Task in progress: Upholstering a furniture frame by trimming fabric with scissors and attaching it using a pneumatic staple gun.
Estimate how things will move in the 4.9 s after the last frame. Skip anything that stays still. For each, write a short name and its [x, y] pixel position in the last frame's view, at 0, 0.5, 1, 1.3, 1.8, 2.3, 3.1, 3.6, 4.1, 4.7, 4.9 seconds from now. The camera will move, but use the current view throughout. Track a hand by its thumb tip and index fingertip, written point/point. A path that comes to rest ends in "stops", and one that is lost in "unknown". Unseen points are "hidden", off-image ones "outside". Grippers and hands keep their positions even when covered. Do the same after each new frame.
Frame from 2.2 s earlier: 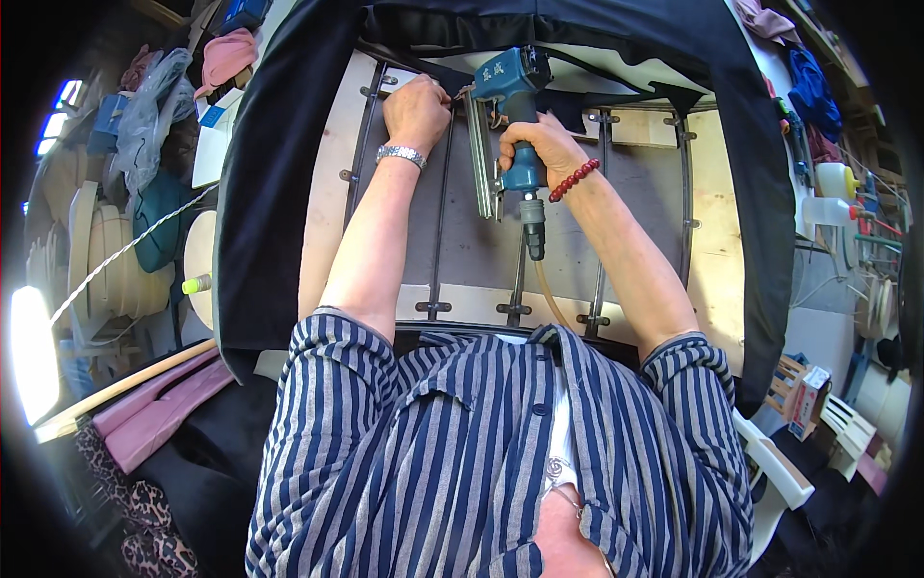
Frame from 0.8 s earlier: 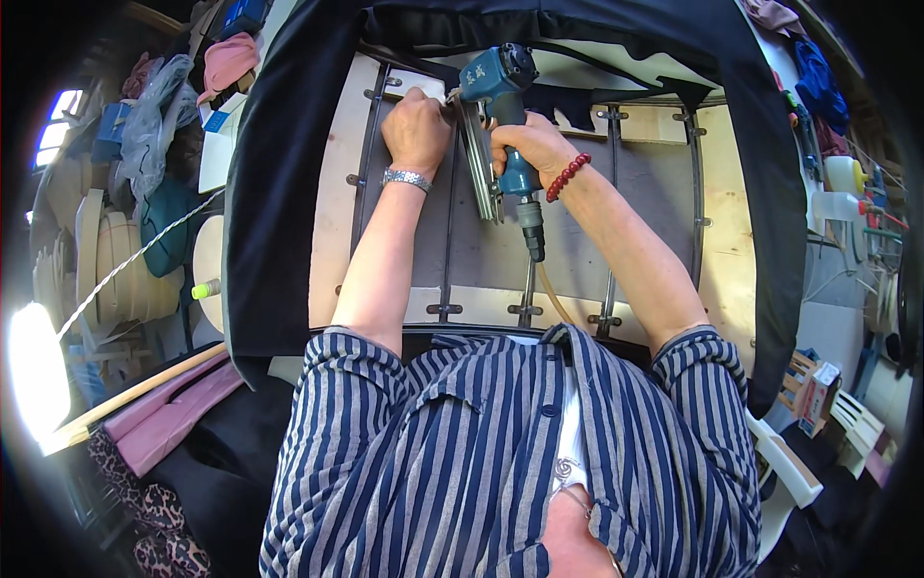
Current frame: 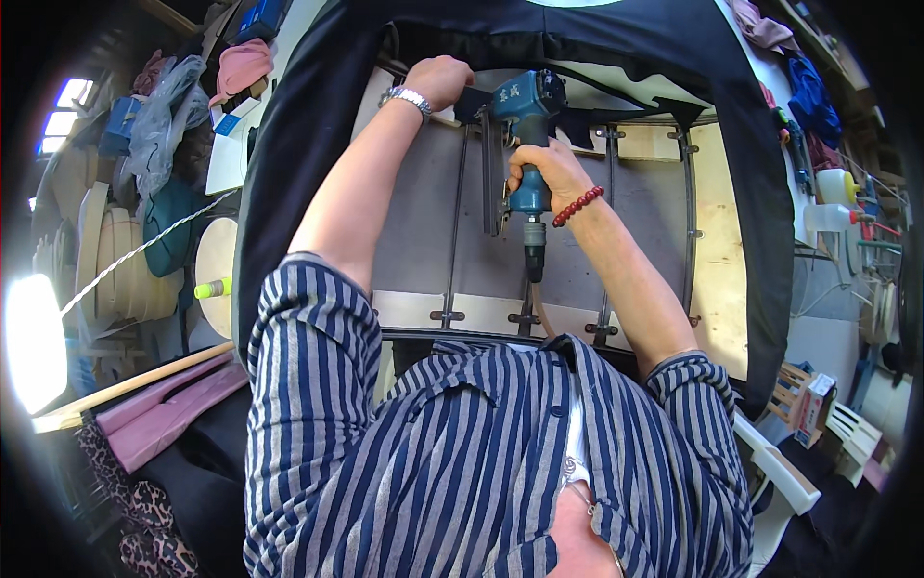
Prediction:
blue pneumatic staple gun: [524, 140] [531, 150] [530, 151] [529, 152] [520, 143] [493, 118] [488, 119] [563, 139] [680, 230] [684, 262] [681, 260]
black upholstery fabric cover: [541, 40] [544, 36] [550, 33] [548, 35] [543, 37] [544, 37] [543, 40] [563, 36] [543, 28] stops
left hand: [451, 86]/[463, 85] [441, 80]/[456, 78] [428, 90]/[428, 90] [425, 100]/[426, 98] [430, 110]/[430, 108] [425, 117]/[432, 110] [417, 129]/[434, 117] [432, 120]/[437, 118] [598, 137]/[588, 121] [616, 124]/[609, 120] [613, 129]/[611, 119]
right hand: [513, 159]/[516, 161] [516, 171]/[521, 173] [516, 174]/[518, 174] [516, 174]/[517, 174] [510, 167]/[511, 160] [483, 141]/[483, 137] [481, 148]/[483, 149] [546, 159]/[548, 160] [663, 239]/[663, 238] [663, 281]/[670, 277] [661, 277]/[667, 273]

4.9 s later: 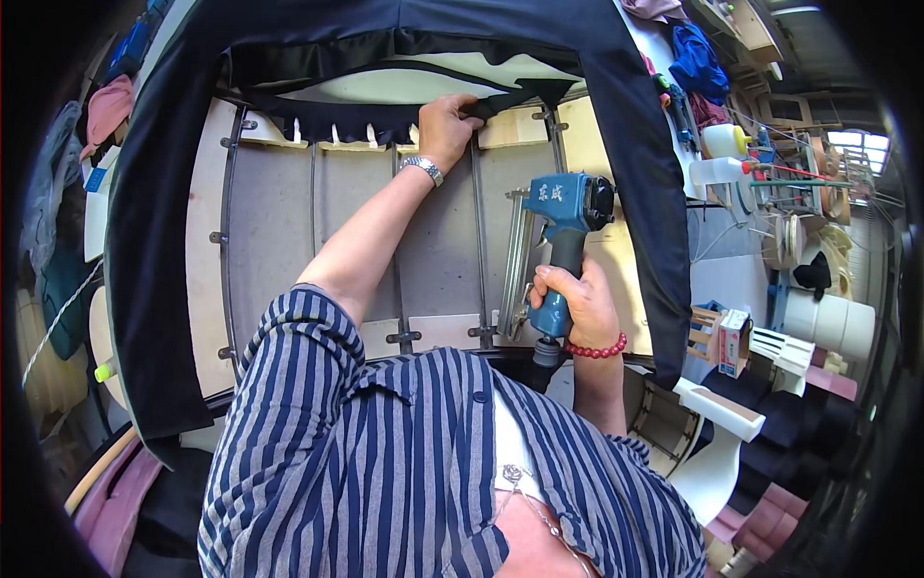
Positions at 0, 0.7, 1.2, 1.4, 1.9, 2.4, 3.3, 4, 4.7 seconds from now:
blue pneumatic staple gun: [562, 246] [551, 155] [531, 133] [527, 135] [525, 141] [578, 142] [590, 148] [568, 138] [586, 146]
black upholstery fabric cover: [399, 26] [397, 53] [400, 114] [402, 115] stops
left hand: [477, 118]/[474, 108] [489, 141]/[495, 133] [488, 155]/[499, 140] [489, 155]/[501, 143] [484, 157]/[502, 143] [487, 143]/[495, 137] [517, 129]/[529, 123] [518, 146]/[533, 138] [527, 127]/[526, 119]
right hand: [543, 268]/[549, 261] [537, 185]/[544, 181] [525, 156]/[532, 150] [522, 159]/[531, 154] [523, 166]/[532, 164] [562, 157]/[573, 159] [573, 161]/[583, 162] [547, 156]/[562, 157] [565, 162]/[575, 161]

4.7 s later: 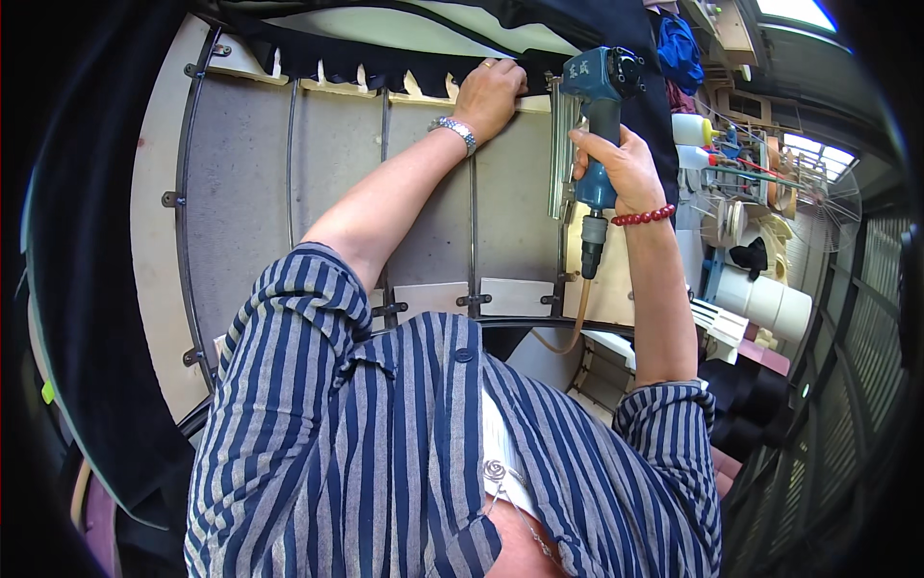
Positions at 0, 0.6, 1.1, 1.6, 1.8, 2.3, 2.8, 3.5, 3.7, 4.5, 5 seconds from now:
blue pneumatic staple gun: [596, 123] [613, 135] [605, 129] [576, 119] [571, 120] [578, 120] [559, 117] [781, 259] [760, 250] [622, 121] [622, 121]
black upholstery fabric cover: [390, 64] [386, 61] [387, 64] [388, 65] [393, 63] [394, 63] [396, 63] outside stops
left hand: [520, 90]/[521, 82] [525, 87]/[521, 86] [525, 101]/[524, 99] [521, 105]/[522, 103] [523, 112]/[521, 107] [507, 125]/[519, 112] [508, 131]/[514, 122] [520, 121]/[515, 87] [512, 120]/[513, 89] [480, 115]/[496, 90] [471, 119]/[493, 95]
right hand: [573, 135]/[580, 134] [589, 148]/[595, 149] [581, 139]/[587, 141] [553, 133]/[565, 132] [551, 138]/[558, 138] [557, 137]/[564, 135] [544, 139]/[551, 139] [766, 269]/[757, 266] [747, 253]/[741, 254] [571, 105]/[576, 105] [615, 107]/[617, 111]

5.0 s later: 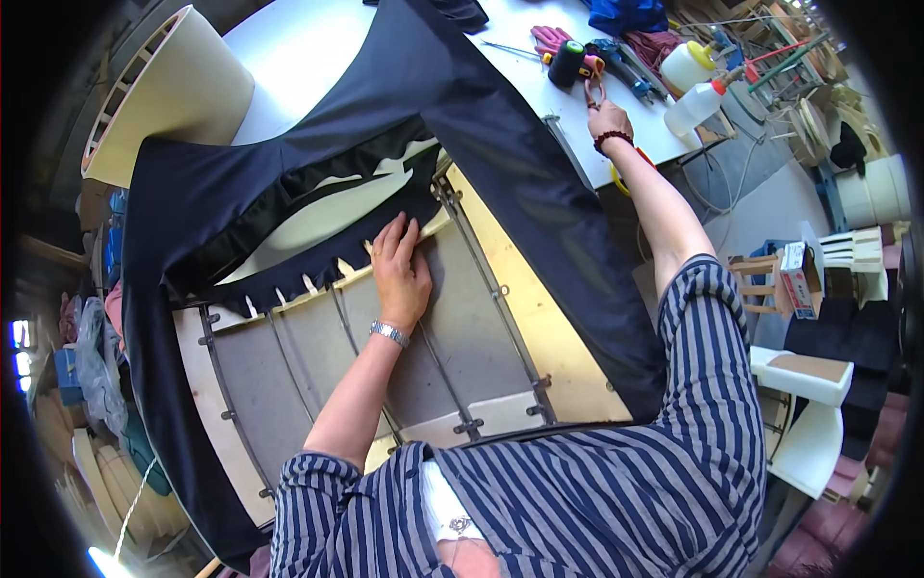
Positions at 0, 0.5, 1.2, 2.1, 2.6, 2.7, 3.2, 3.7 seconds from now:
orange-handled pliers: [595, 91] [623, 105] [410, 290] [426, 243] [413, 221] [420, 243] [413, 237] [410, 214]
left hand: [413, 254]/[415, 223] [417, 248]/[417, 219] [437, 294]/[439, 296] [446, 290]/[453, 293] [445, 286]/[451, 289] [448, 287]/[454, 290] [446, 289]/[453, 290] [432, 282]/[439, 282]
right hand: [587, 112]/[596, 113] [625, 108]/[623, 113] [444, 295]/[472, 278] [449, 267]/[463, 241] [427, 257]/[438, 222] [446, 257]/[456, 226] [444, 261]/[452, 235] [434, 242]/[440, 205]

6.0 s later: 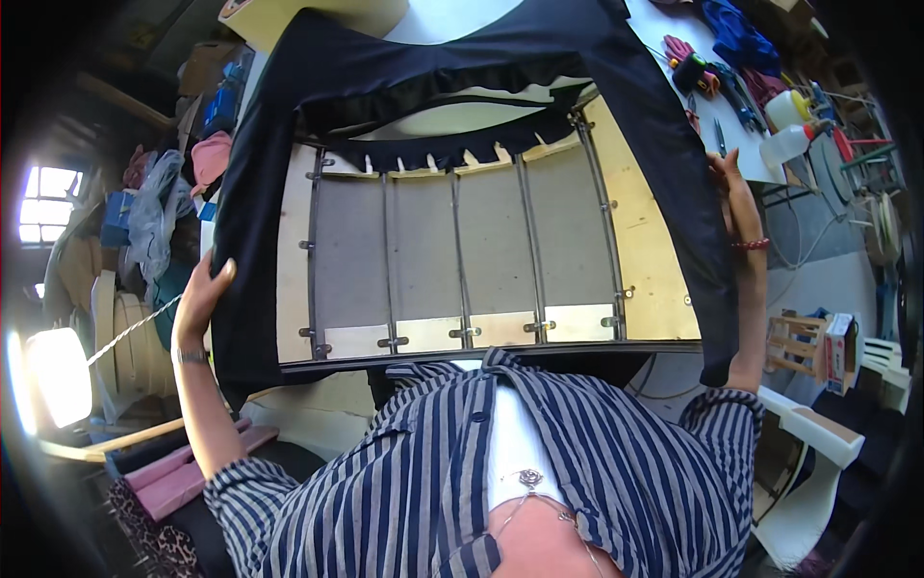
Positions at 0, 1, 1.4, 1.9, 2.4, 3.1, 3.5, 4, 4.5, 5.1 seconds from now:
wooden chair frame with metal rods: [459, 249] [464, 251] [473, 240] [492, 241] [461, 232] [450, 243] [445, 250] [435, 263] [423, 264] [429, 272]
black upholstery fabric cover: [436, 64] [428, 68] [439, 56] [453, 71] [434, 53] [411, 63] [405, 70] [442, 77] [414, 91] [440, 154]
left hand: [233, 262]/[232, 246] [270, 212]/[249, 188] [275, 212]/[252, 191] [300, 206]/[278, 201] [292, 210]/[271, 198] [258, 224]/[246, 222] [254, 214]/[240, 200] [245, 201]/[234, 185] [471, 293]/[474, 245] [589, 398]/[623, 330]
right hand: [730, 149]/[694, 152] [674, 140]/[668, 112] [719, 105]/[696, 95] [434, 43]/[401, 61] [206, 137]/[188, 171] [620, 139]/[562, 131] [733, 221]/[679, 196] [702, 276]/[649, 252] [661, 392]/[670, 345] [624, 474]/[641, 465]

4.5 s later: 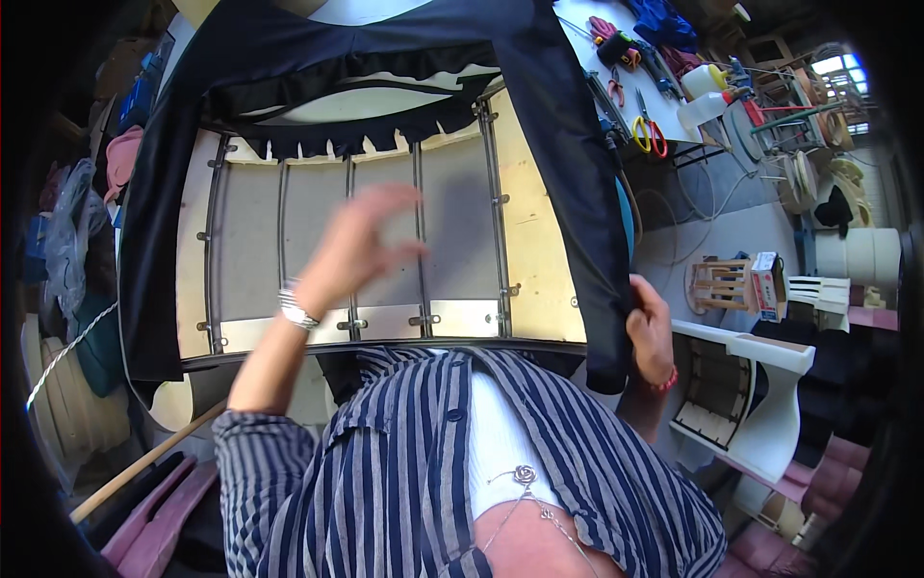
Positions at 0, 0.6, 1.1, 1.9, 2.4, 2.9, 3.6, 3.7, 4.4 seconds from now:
wooden chair frame with metal rods: [349, 234] [374, 243] [365, 240] [359, 219] [358, 216] [352, 222] [346, 232] [354, 227] [398, 127]
black upholstery fabric cover: [351, 43] [380, 67] [388, 41] [367, 33] [371, 29] [361, 38] [342, 44] [360, 38] outside
left hand: [409, 248]/[409, 196] [544, 345]/[571, 265] [522, 277]/[547, 246] [546, 200]/[554, 206] [541, 211]/[550, 217] [538, 198]/[539, 212] [360, 314]/[326, 279] [219, 124]/[199, 100] [121, 87]/[103, 86]
right hand: [625, 315]/[618, 276] [612, 402]/[624, 392] [550, 389]/[560, 384] outside/[555, 5] [525, 78]/[535, 72] [541, 160]/[564, 136] [565, 147]/[553, 142] [569, 157]/[557, 142] [687, 230]/[716, 185]

